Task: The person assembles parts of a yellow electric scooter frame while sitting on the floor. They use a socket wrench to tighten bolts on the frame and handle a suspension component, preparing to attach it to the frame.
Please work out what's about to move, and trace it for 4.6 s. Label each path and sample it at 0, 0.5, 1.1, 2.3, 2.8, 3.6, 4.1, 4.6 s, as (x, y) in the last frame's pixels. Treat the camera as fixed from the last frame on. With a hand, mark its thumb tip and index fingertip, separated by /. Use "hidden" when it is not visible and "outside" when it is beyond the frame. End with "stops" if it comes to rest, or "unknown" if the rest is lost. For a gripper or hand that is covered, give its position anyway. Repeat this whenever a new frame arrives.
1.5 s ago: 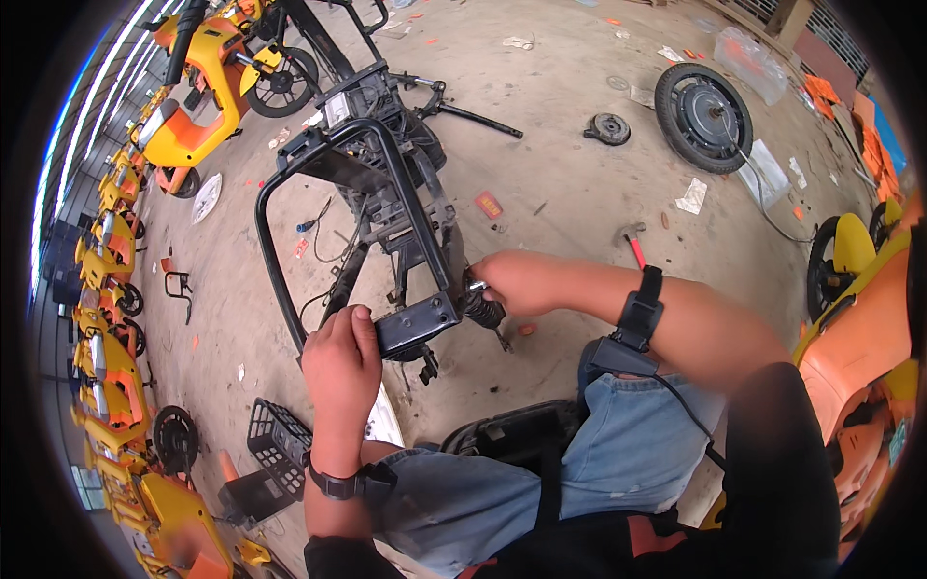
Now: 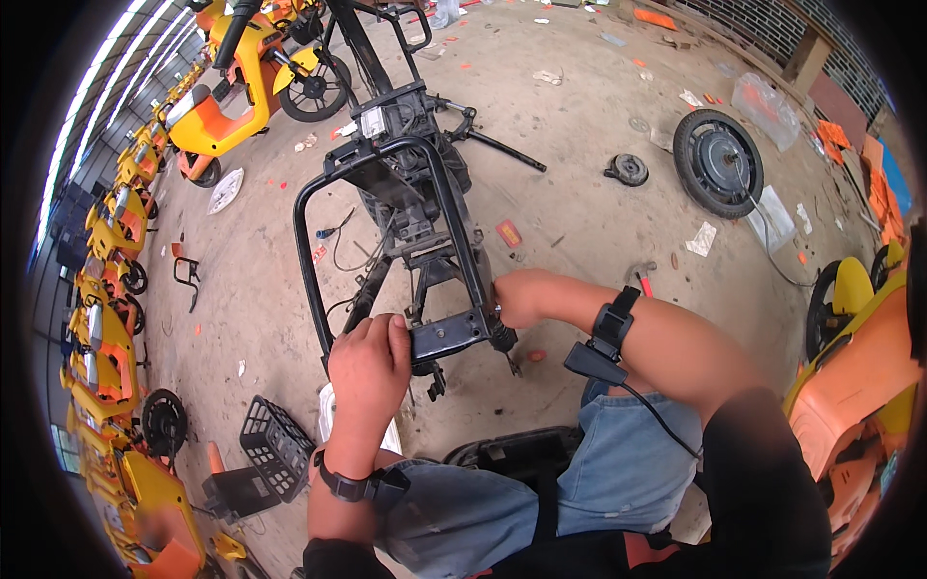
right hand: (504, 317)/(505, 312) (515, 310)/(505, 309) (512, 319)/(506, 312) (504, 332)/(524, 322) (504, 330)/(520, 321) (510, 318)/(512, 310) (503, 331)/(513, 328) (509, 326)/(516, 318)

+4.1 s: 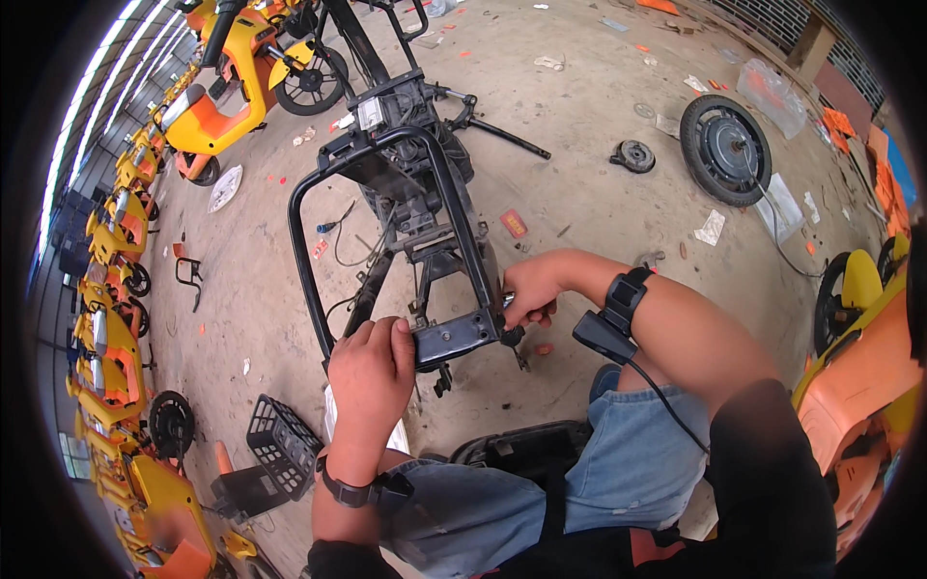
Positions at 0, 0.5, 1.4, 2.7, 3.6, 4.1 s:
right hand: (508, 327)/(519, 324) (514, 322)/(522, 313) (504, 314)/(525, 314) (501, 316)/(521, 310) (518, 319)/(527, 305) (504, 302)/(523, 313)

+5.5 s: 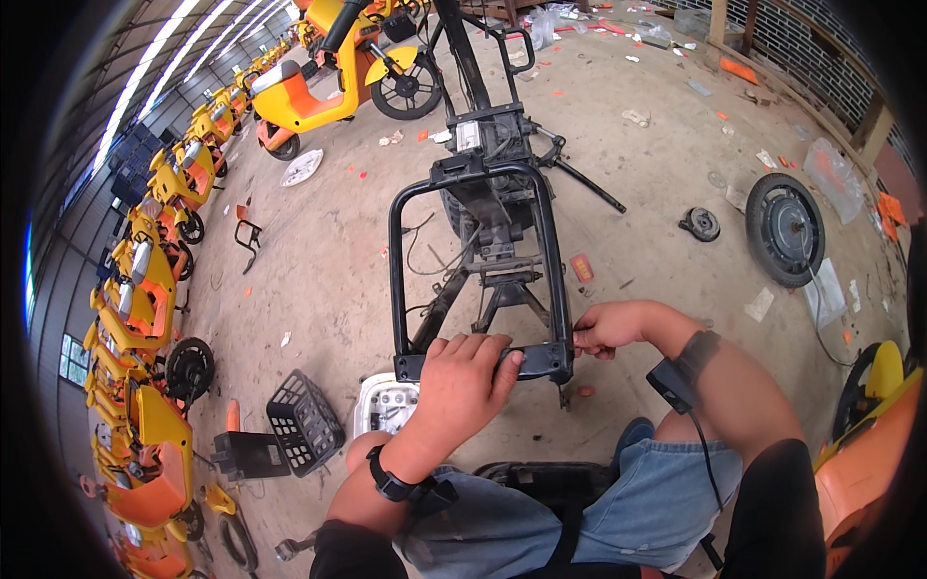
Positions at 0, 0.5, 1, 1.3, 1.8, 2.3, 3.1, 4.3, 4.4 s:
chrome ratchet socket wrench: (577, 334) (575, 339) (580, 334) (580, 337) (576, 337) (575, 340) (555, 343) (573, 340) (570, 343)
right hand: (566, 340)/(578, 358) (568, 349)/(586, 345) (568, 351)/(592, 354) stops

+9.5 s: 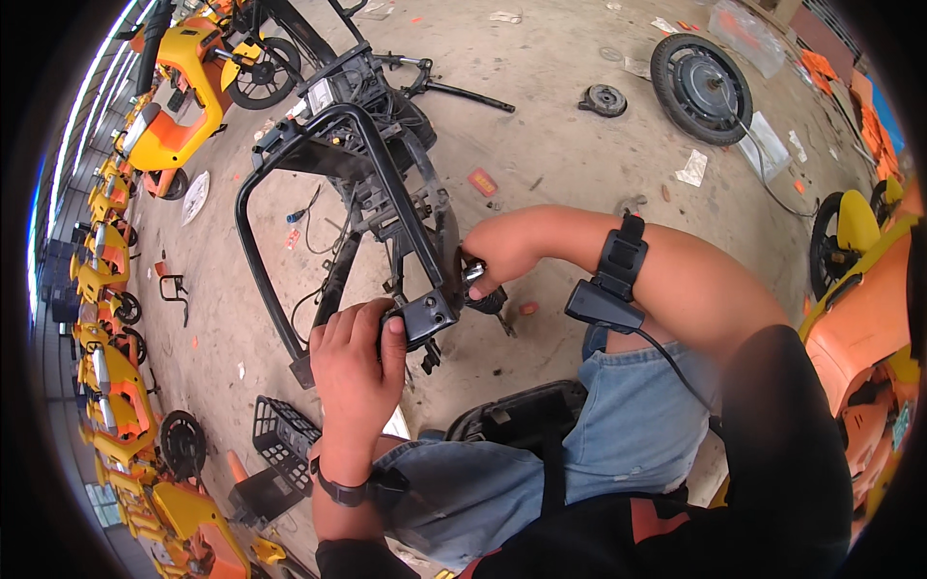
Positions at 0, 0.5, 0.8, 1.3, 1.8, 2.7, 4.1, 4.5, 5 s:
chrome ratchet socket wrench: (474, 271) (476, 268) (503, 274) (504, 379) (435, 459) (493, 525) hidden hidden (299, 567)
long chrome socket: hidden hidden hidden hidden hidden (469, 563) (473, 559) (420, 569) (283, 569)
left hand: (395, 321)/(389, 307) (393, 318)/(387, 303) (393, 319)/(387, 305) (454, 412)/(442, 386) (440, 480)/(414, 448) (485, 524)/(498, 525) (491, 559)/(483, 556) (486, 553)/(484, 554) (308, 570)/(295, 542)
right hand: (474, 297)/(478, 277) (481, 287)/(490, 274) (513, 292)/(525, 278) (506, 406)/(514, 378) (448, 492)/(439, 464) (438, 299)/(403, 266) (431, 240)/(415, 197) (436, 282)/(399, 251) (405, 402)/(371, 374)

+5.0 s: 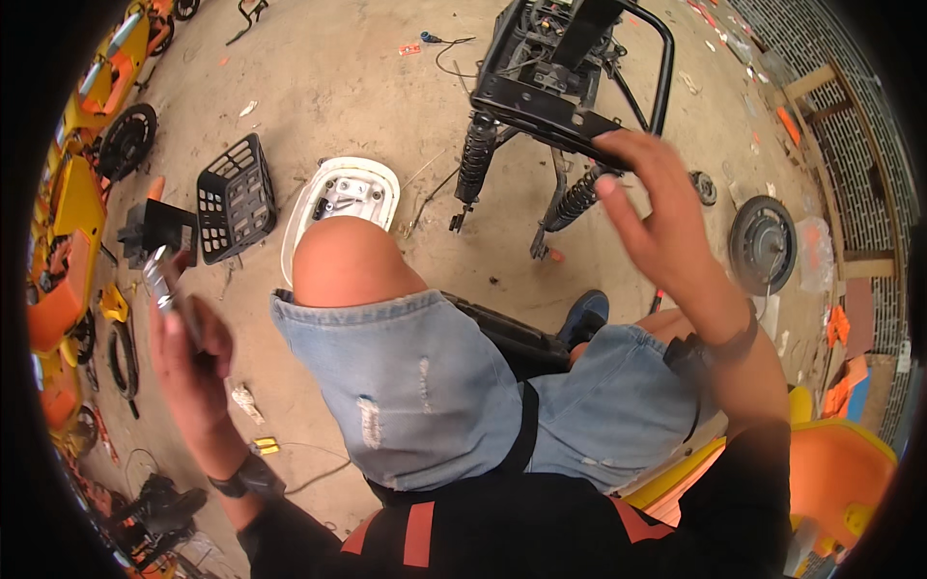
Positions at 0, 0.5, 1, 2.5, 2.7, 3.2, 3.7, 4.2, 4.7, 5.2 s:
chrome ratchet socket wrench: (174, 301) (722, 320) (721, 178) (577, 141) (576, 142) hidden hidden hidden (582, 141) hidden
long chrome socket: (156, 281) (750, 324) (710, 166) (573, 130) (574, 129) (576, 125) (575, 127) (571, 124) hidden hidden
left hand: (186, 314)/(199, 264) (709, 351)/(727, 274) (548, 190)/(568, 129) (585, 161)/(615, 130) (586, 164)/(610, 143) (587, 165)/(615, 134) (581, 167)/(611, 133) (565, 173)/(595, 133) (566, 181)/(593, 128) (557, 183)/(590, 130)
right hand: (603, 191)/(605, 144) (720, 342)/(688, 319) (704, 182)/(706, 178) (566, 149)/(568, 146) (566, 145)/(567, 143) (570, 142)/(572, 141) (577, 137)/(575, 142) (570, 140)/(577, 135) (584, 129)/(571, 144) (585, 128)/(574, 145)

